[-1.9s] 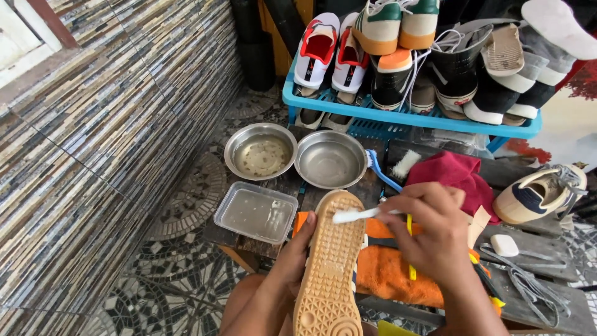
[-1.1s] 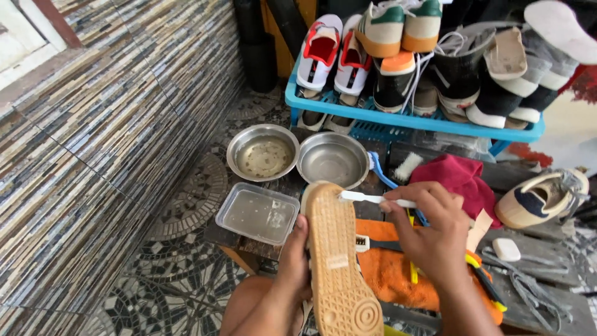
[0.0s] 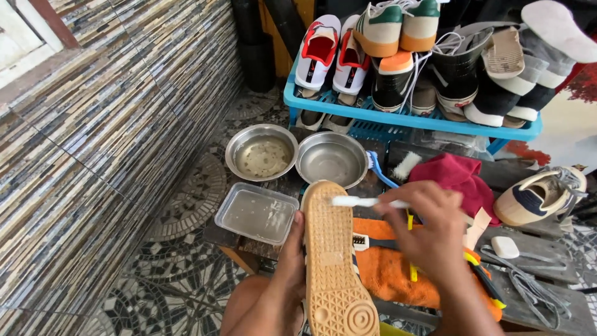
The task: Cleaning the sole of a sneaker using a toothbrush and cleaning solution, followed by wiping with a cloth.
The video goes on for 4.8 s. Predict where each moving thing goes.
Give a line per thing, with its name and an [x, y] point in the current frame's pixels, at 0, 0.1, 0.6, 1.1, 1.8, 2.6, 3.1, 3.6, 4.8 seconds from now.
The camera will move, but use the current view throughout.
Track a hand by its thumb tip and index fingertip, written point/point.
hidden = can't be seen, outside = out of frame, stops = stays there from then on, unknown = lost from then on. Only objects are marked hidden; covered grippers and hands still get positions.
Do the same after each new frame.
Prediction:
sneaker with tan gum sole: [332, 262] [335, 263] [339, 271] [344, 274] [341, 269] [347, 275] [340, 272] [338, 272] [330, 264]
white toothbrush: [369, 203] [378, 199] [369, 210] [364, 212] [374, 206] [371, 214] [377, 210] [375, 229] [376, 217]
left hand: [298, 215]/[338, 222] [300, 216]/[342, 220] [315, 221]/[345, 241] [322, 221]/[352, 236] [316, 216]/[348, 233] [326, 222]/[352, 246] [318, 218]/[355, 238] [317, 217]/[356, 234] [308, 208]/[347, 220]
right hand: [380, 206]/[383, 204] [387, 200]/[390, 199] [383, 212]/[383, 212] [375, 211]/[379, 207] [385, 208]/[388, 205] [388, 214]/[386, 216] [393, 208]/[393, 211] [385, 228]/[387, 221] [392, 219]/[390, 217]

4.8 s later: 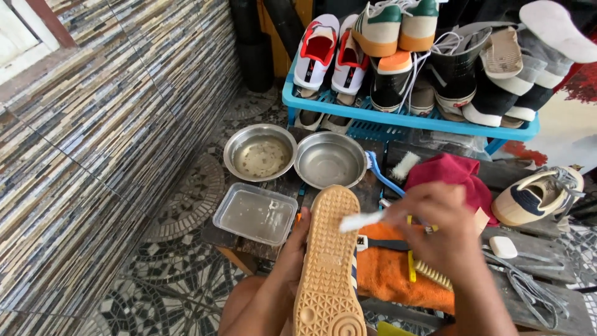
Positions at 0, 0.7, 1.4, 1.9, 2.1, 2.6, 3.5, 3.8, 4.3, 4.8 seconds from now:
sneaker with tan gum sole: [329, 264] [335, 268] [332, 267] [323, 261] [324, 262] [320, 264] [323, 264] [332, 265] [341, 271] [335, 265]
white toothbrush: [375, 217] [371, 207] [370, 213] [340, 251] [372, 219] [358, 254] [388, 199] [382, 199] [366, 208] [388, 199]
left hand: [307, 209]/[346, 221] [318, 211]/[354, 234] [316, 211]/[350, 231] [294, 205]/[341, 212] [303, 208]/[344, 219] [302, 205]/[349, 219] [302, 208]/[345, 222] [309, 211]/[347, 228] [319, 217]/[346, 238] [309, 213]/[339, 226]
right hand: [391, 219]/[390, 217] [383, 206]/[382, 207] [383, 210]/[382, 206] [353, 247]/[350, 244] [383, 220]/[387, 212] [370, 247]/[369, 243] [396, 198]/[402, 198] [391, 199]/[394, 198] [372, 209]/[377, 205] [395, 200]/[398, 201]

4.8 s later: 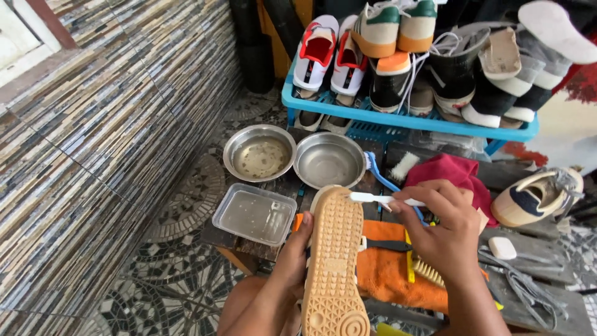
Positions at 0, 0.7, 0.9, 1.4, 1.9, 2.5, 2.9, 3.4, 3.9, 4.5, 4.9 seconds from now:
white toothbrush: [386, 200] [391, 203] [383, 217] [378, 236] [384, 222] [357, 227] [380, 201] [353, 238] [383, 212] [372, 234] [366, 235]
left hand: [308, 214]/[337, 227] [310, 212]/[353, 233] [308, 212]/[347, 228] [309, 211]/[353, 227] [310, 211]/[351, 231] [308, 209]/[348, 222] [320, 215]/[349, 234] [319, 214]/[348, 228] [321, 216]/[348, 234] [317, 213]/[348, 229] [302, 210]/[339, 219]
right hand: [393, 201]/[396, 201] [399, 203]/[402, 202] [395, 213]/[394, 213] [391, 233]/[388, 231] [395, 220]/[395, 214] [375, 223]/[371, 225] [384, 203]/[392, 198] [362, 238]/[365, 228] [392, 214]/[399, 207] [385, 231]/[386, 226] [378, 234]/[381, 229]

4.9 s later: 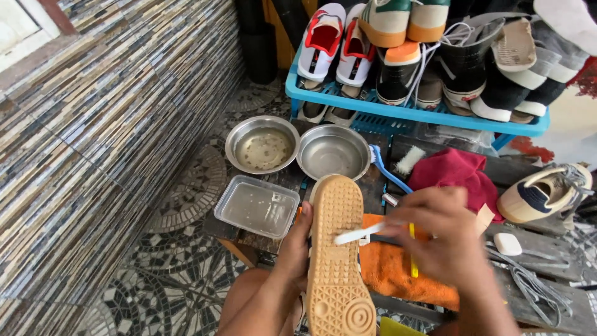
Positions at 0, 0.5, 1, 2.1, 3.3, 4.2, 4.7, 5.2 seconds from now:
white toothbrush: [371, 230] [370, 226] [351, 228] [366, 215] [346, 232] [363, 214] [357, 215] [375, 205]
left hand: [306, 204]/[343, 213] [297, 206]/[341, 210] [300, 210]/[339, 211] [300, 214]/[349, 210] [287, 206]/[335, 204] [293, 205]/[343, 208] [300, 206]/[347, 209] [301, 206]/[349, 210]
right hand: [383, 229]/[387, 224] [385, 222]/[383, 219] [363, 228]/[365, 219] [377, 216]/[380, 210] [358, 232]/[362, 228] [376, 217]/[374, 211] [370, 216]/[372, 210] [380, 208]/[385, 204]

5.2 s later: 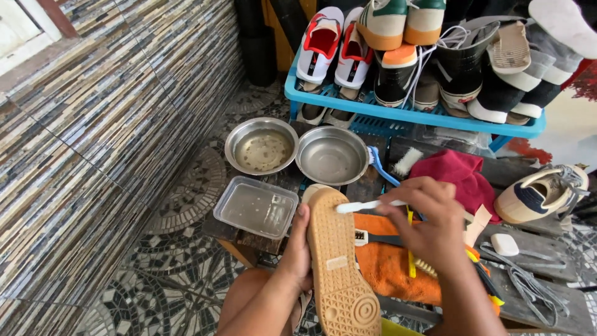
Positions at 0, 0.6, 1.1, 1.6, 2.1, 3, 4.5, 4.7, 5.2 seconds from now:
white toothbrush: [373, 204] [377, 202] [360, 207] [373, 204] [377, 202] [372, 203] [378, 202] [382, 205] [381, 225]
left hand: [300, 206]/[347, 210] [301, 207]/[349, 214] [307, 209]/[355, 218] [313, 210]/[356, 222] [308, 208]/[356, 217] [309, 205]/[356, 215] [313, 208]/[363, 226] [307, 207]/[357, 222] [309, 206]/[360, 224]
right hand: [378, 207]/[382, 204] [382, 202]/[388, 200] [366, 209]/[373, 202] [378, 208]/[385, 202] [385, 204]/[390, 200] [379, 205]/[385, 201] [384, 206]/[389, 202] [389, 210]/[394, 201] [392, 224]/[390, 217]

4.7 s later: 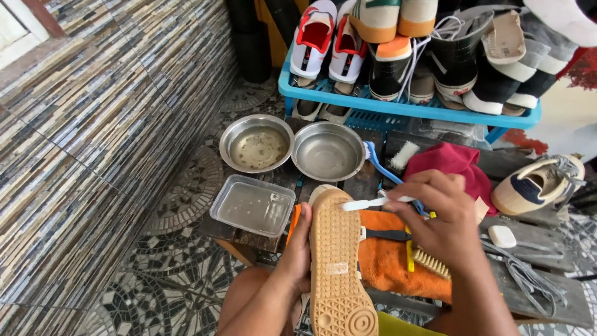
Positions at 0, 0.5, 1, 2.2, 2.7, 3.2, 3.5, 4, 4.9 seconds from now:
sneaker with tan gum sole: [336, 268] [333, 269] [331, 267] [338, 271] [339, 267] [340, 265] [339, 267] [339, 268] [319, 259]
white toothbrush: [379, 202] [378, 222] [381, 208] [370, 200] [358, 210] [382, 197] [378, 196] [348, 220] [371, 207]
left hand: [303, 205]/[354, 219] [305, 204]/[357, 220] [304, 199]/[355, 221] [315, 203]/[366, 224] [312, 205]/[353, 213] [303, 207]/[354, 217] [305, 207]/[353, 217] [306, 206]/[357, 212] [279, 198]/[336, 215]
right hand: [386, 206]/[390, 197] [389, 220]/[387, 213] [393, 207]/[397, 202] [377, 200]/[384, 193] [368, 211]/[373, 203] [389, 197]/[396, 193] [385, 197]/[392, 194] [358, 221]/[362, 209] [380, 210]/[385, 202]

